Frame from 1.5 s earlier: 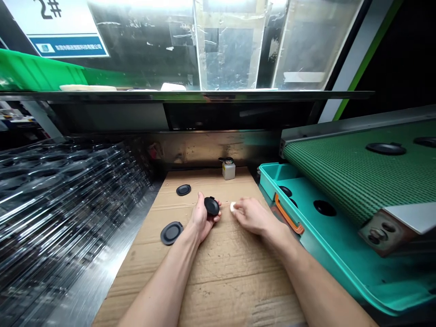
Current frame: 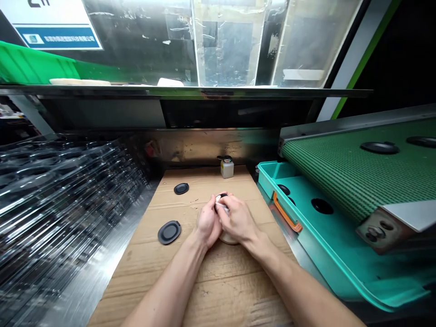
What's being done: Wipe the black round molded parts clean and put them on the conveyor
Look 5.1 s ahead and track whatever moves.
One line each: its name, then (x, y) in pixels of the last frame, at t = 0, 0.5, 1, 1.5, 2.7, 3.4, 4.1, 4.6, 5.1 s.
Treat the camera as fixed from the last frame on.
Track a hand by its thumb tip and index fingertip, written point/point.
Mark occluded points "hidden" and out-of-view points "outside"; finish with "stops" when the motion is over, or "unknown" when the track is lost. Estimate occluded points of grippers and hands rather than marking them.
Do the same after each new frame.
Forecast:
black round molded cap: (222, 198) (221, 200) (221, 205) (200, 199) (217, 209) (220, 218) stops
small white cloth: (220, 202) (220, 210) (244, 192) (253, 212) (246, 203) (227, 208) hidden hidden hidden
cream half-round sponge pad: (229, 240) (229, 240) (229, 240) (221, 230) (236, 238) stops
left hand: (217, 196)/(225, 194) (216, 196)/(225, 194) (213, 197)/(224, 195) (192, 193)/(196, 190) (213, 195)/(222, 203) (215, 203)/(226, 211) (223, 203)/(231, 216) (219, 203)/(227, 208) (221, 203)/(229, 210)
right hand: (221, 205)/(219, 207) (222, 209)/(222, 208) (245, 196)/(245, 197) (217, 239)/(218, 226) (242, 200)/(246, 195) (226, 209)/(226, 213) (227, 208)/(228, 213) (226, 209)/(225, 212) (224, 206)/(223, 209)

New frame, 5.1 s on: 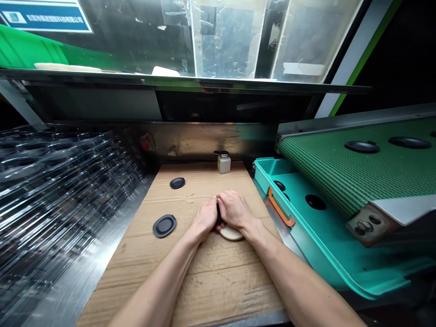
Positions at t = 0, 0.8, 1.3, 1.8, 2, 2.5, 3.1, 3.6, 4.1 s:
black round molded cap: (218, 213) (208, 203) (201, 197) (176, 183) (178, 182) (176, 184) (175, 184) (174, 184) (169, 180)
cream half-round sponge pad: (231, 233) (231, 233) (231, 229) (225, 204) stops
left hand: (216, 197)/(225, 205) (199, 192)/(214, 198) (198, 185)/(200, 190) (176, 176)/(173, 176) (177, 177)/(177, 178) (180, 183)/(174, 174) (182, 189)/(174, 174) (181, 188)/(173, 174) (181, 184)/(169, 169)
right hand: (219, 200)/(218, 203) (235, 198)/(236, 200) (235, 237)/(231, 223) (223, 205)/(224, 202) (223, 204)/(224, 202) (222, 205)/(223, 201) (221, 206)/(222, 201) (221, 210)/(219, 197) (223, 207)/(221, 199)

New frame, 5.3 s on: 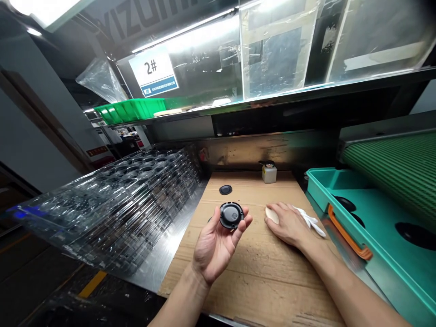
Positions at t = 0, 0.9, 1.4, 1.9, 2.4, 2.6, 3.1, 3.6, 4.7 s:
black round molded cap: (231, 215) (221, 185) (224, 186) stops
black round molded cap: outside outside outside outside (257, 203) (257, 201) (256, 204) (254, 204) (260, 206)
cream half-round sponge pad: (272, 215) (272, 215) (269, 209) (274, 202) (279, 194) (265, 203) (264, 196) (266, 205) (264, 218)
left hand: (220, 209)/(237, 207) (228, 189)/(221, 178) (311, 154)/(301, 150) outside (252, 195)/(258, 192) (256, 196)/(264, 192) (255, 198)/(263, 196) (250, 197)/(257, 196) (257, 199)/(264, 200)
right hand: (269, 218)/(267, 208) (268, 215)/(266, 207) (270, 218)/(271, 209) (277, 221)/(274, 208) (274, 198)/(278, 189) (260, 207)/(262, 197) (259, 207)/(257, 197) (261, 212)/(266, 196) (264, 212)/(264, 210)

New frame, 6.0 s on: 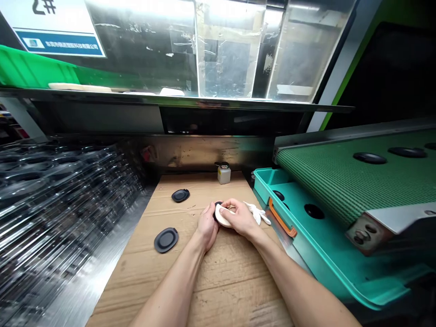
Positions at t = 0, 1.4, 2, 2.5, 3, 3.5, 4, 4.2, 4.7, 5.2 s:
black round molded cap: (218, 209) (219, 212) (218, 212) (215, 210) (208, 206) (214, 208) (223, 207) (223, 208) (221, 208) (218, 210)
cream half-round sponge pad: (223, 216) (225, 213) (223, 204) (239, 199) (236, 202) (218, 214) (234, 203) (234, 205) (233, 206) (220, 212)
left hand: (215, 202)/(222, 201) (217, 203)/(224, 203) (214, 204)/(220, 204) (208, 203)/(219, 202) (201, 201)/(208, 197) (212, 200)/(221, 199) (233, 215)/(218, 188) (232, 215)/(216, 188) (229, 213)/(213, 189) (215, 201)/(223, 201)
right hand: (221, 211)/(222, 210) (226, 209)/(226, 208) (223, 205)/(225, 206) (241, 195)/(241, 192) (238, 199)/(237, 197) (219, 208)/(220, 202) (234, 201)/(235, 199) (231, 203)/(233, 201) (231, 205)/(232, 202) (223, 205)/(219, 203)

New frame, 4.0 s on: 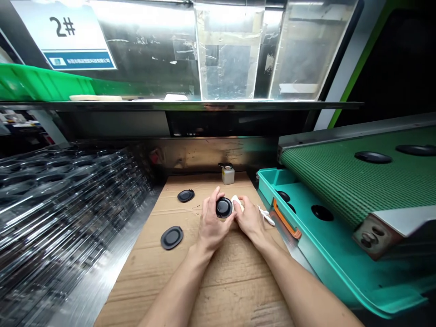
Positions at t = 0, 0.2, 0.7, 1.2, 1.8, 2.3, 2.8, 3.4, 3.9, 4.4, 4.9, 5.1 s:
black round molded cap: (224, 207) (224, 208) (222, 208) (220, 210) (219, 212) (220, 216) (166, 240) (172, 235) (171, 237) (169, 238) stops
black round molded cap: (373, 157) (373, 157) (373, 157) (373, 157) (373, 157) (373, 157) (373, 157) (373, 157) (330, 156) (289, 155) (208, 206) (214, 209)
cream half-round sponge pad: (236, 203) (237, 205) (236, 206) (222, 212) (231, 209) (235, 207) (233, 212) (223, 219) (227, 222) (227, 217) (227, 206) (221, 206)
left hand: (234, 215)/(219, 189) (233, 215)/(217, 188) (230, 213)/(215, 189) (217, 201)/(225, 201) (211, 203)/(221, 201) (213, 200)/(222, 206) (174, 232)/(170, 227) (183, 241)/(180, 228) (375, 150)/(354, 146) (294, 154)/(287, 149) (211, 202)/(211, 199) (213, 200)/(220, 199)
right hand: (236, 202)/(238, 199) (234, 203)/(236, 201) (234, 205)/(236, 203) (225, 205)/(222, 203) (232, 202)/(230, 200) (238, 202)/(236, 200) (236, 206)/(234, 206) (225, 216)/(223, 212) (228, 215)/(225, 214) (230, 214)/(227, 212) (229, 214)/(225, 205) (221, 213)/(220, 200)

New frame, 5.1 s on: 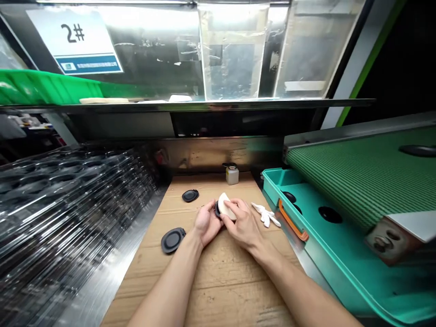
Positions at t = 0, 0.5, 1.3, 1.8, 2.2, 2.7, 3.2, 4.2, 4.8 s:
cream half-round sponge pad: (226, 206) (219, 214) (223, 213) (222, 210) (231, 206) (225, 218) (225, 209) (227, 204) (228, 205)
right hand: (226, 213)/(224, 200) (222, 217)/(219, 208) (224, 216)/(222, 208) (224, 217)/(221, 208) (228, 214)/(231, 204) (229, 224)/(229, 227) (231, 219)/(229, 217) (227, 210)/(225, 201) (226, 215)/(223, 209)

